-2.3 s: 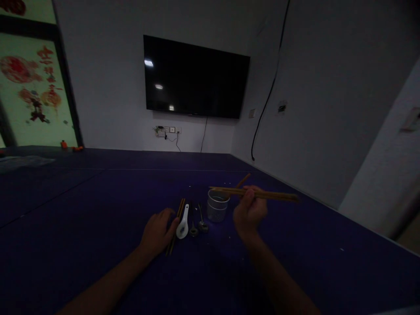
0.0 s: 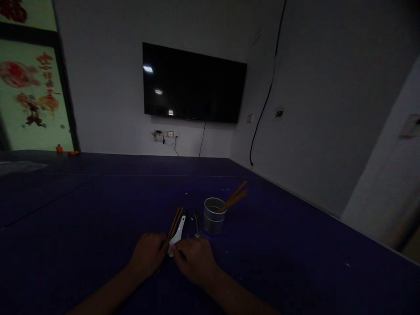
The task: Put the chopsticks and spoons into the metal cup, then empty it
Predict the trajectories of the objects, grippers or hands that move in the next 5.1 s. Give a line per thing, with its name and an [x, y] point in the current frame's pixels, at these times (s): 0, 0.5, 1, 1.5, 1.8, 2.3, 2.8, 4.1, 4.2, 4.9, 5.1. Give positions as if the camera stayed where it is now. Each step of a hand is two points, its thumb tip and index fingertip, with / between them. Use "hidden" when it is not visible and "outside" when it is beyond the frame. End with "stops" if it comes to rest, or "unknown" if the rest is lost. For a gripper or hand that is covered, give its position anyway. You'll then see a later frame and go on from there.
pair of wooden chopsticks: [172, 231] [172, 231] [171, 234] [168, 232] [167, 231] [167, 229] [164, 221] [234, 197] [233, 196] [229, 193] [227, 193]
left hand: [167, 241]/[164, 252] [169, 241]/[165, 251] [171, 244]/[166, 251] [167, 241]/[163, 244] [166, 243]/[163, 243] [165, 244]/[162, 243] [161, 233]/[160, 236] [176, 236]/[178, 228] [176, 236]/[178, 229] [177, 237]/[176, 242] [177, 237]/[176, 244]
right hand: [174, 248]/[176, 256] [175, 248]/[178, 258] [174, 249]/[181, 257] [175, 249]/[181, 257] [174, 250]/[180, 257] [174, 250]/[180, 257] [176, 245]/[178, 251] [227, 198]/[226, 204] [224, 199]/[224, 207] [224, 201]/[233, 200] [225, 199]/[240, 196]

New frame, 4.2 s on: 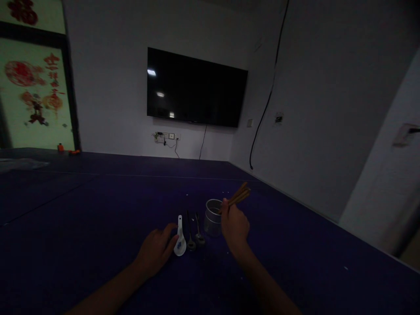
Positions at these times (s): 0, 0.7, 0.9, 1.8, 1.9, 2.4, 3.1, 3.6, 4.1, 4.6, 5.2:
pair of wooden chopsticks: [234, 198] [229, 195] [228, 194] stops
left hand: [177, 236]/[178, 229] [177, 237]/[177, 243] [177, 237]/[176, 244] [178, 238]/[174, 246] [178, 239]/[174, 248] [178, 242]/[172, 254] [180, 246]/[171, 256] [179, 247]/[171, 255] [176, 242]/[171, 252] [177, 237]/[170, 247] [174, 240]/[177, 242]
right hand: [225, 201]/[224, 209] [224, 202]/[234, 202] [226, 200]/[240, 198] [184, 235]/[187, 239] [182, 238]/[185, 243] [184, 243]/[187, 246] [184, 243]/[187, 249] [185, 243]/[185, 247] [184, 242]/[182, 245] [183, 239]/[183, 245] [180, 241]/[179, 231]

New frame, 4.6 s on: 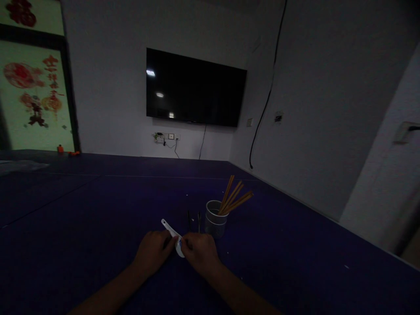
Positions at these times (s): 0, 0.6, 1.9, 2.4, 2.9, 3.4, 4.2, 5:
white ceramic soup spoon: [175, 237] [173, 237] [217, 207] [217, 210] stops
left hand: [177, 238]/[170, 248] [174, 241]/[177, 242] [177, 240]/[180, 236] [178, 242]/[178, 244] [178, 243]/[177, 248] [179, 245]/[176, 250] [177, 245]/[173, 253] [176, 246]/[172, 253]
right hand: [183, 240]/[183, 246] [179, 241]/[179, 232] [216, 209]/[215, 212] [216, 210]/[216, 212] [215, 210]/[215, 207] [214, 210]/[213, 206] [188, 234]/[186, 235] [178, 247]/[182, 252]

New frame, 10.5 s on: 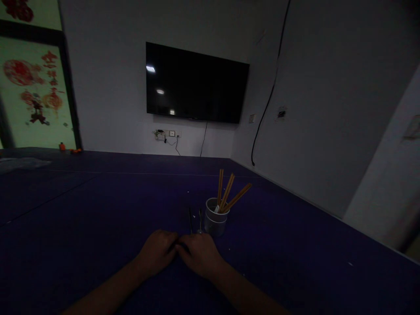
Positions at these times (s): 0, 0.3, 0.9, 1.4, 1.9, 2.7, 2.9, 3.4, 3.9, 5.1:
long thin metal spoon: [191, 224] [191, 224] [191, 224] [191, 224] [191, 224] [187, 226] [182, 228] [167, 223] [166, 230] [224, 203]
left hand: [176, 247]/[175, 250] [177, 246]/[175, 250] [176, 246]/[175, 250] [177, 246]/[175, 249] [176, 242]/[175, 248] [178, 242]/[176, 249] [178, 242]/[176, 249] [181, 239]/[183, 223] [174, 240]/[182, 232] [182, 240]/[182, 245]
right hand: [178, 247]/[179, 248] [177, 247]/[178, 246] [178, 247]/[178, 247] [178, 246]/[179, 248] [184, 236]/[186, 240] [192, 239]/[196, 242] [196, 239]/[195, 244] [187, 232]/[180, 232] [182, 240]/[178, 240] [225, 199]/[223, 210]

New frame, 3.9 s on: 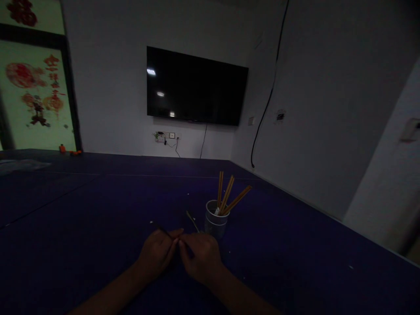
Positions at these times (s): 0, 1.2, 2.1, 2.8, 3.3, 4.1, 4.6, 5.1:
long thin metal spoon: [167, 233] [224, 206] hidden hidden hidden hidden hidden hidden
short metal spoon: [195, 225] [195, 225] [195, 225] [190, 218] [170, 218] [217, 207] stops
left hand: [175, 243]/[182, 235] [182, 242]/[182, 248] [181, 243]/[178, 251] [181, 240]/[178, 250] [173, 235]/[178, 234] [180, 242]/[184, 237] [182, 243]/[181, 248] [182, 243]/[180, 250]
right hand: [182, 243]/[178, 243] [225, 202]/[223, 213] [189, 235]/[189, 231] [195, 236]/[194, 242] [176, 250]/[176, 250] [222, 210]/[217, 207] [219, 205]/[218, 200] [221, 207]/[220, 202]

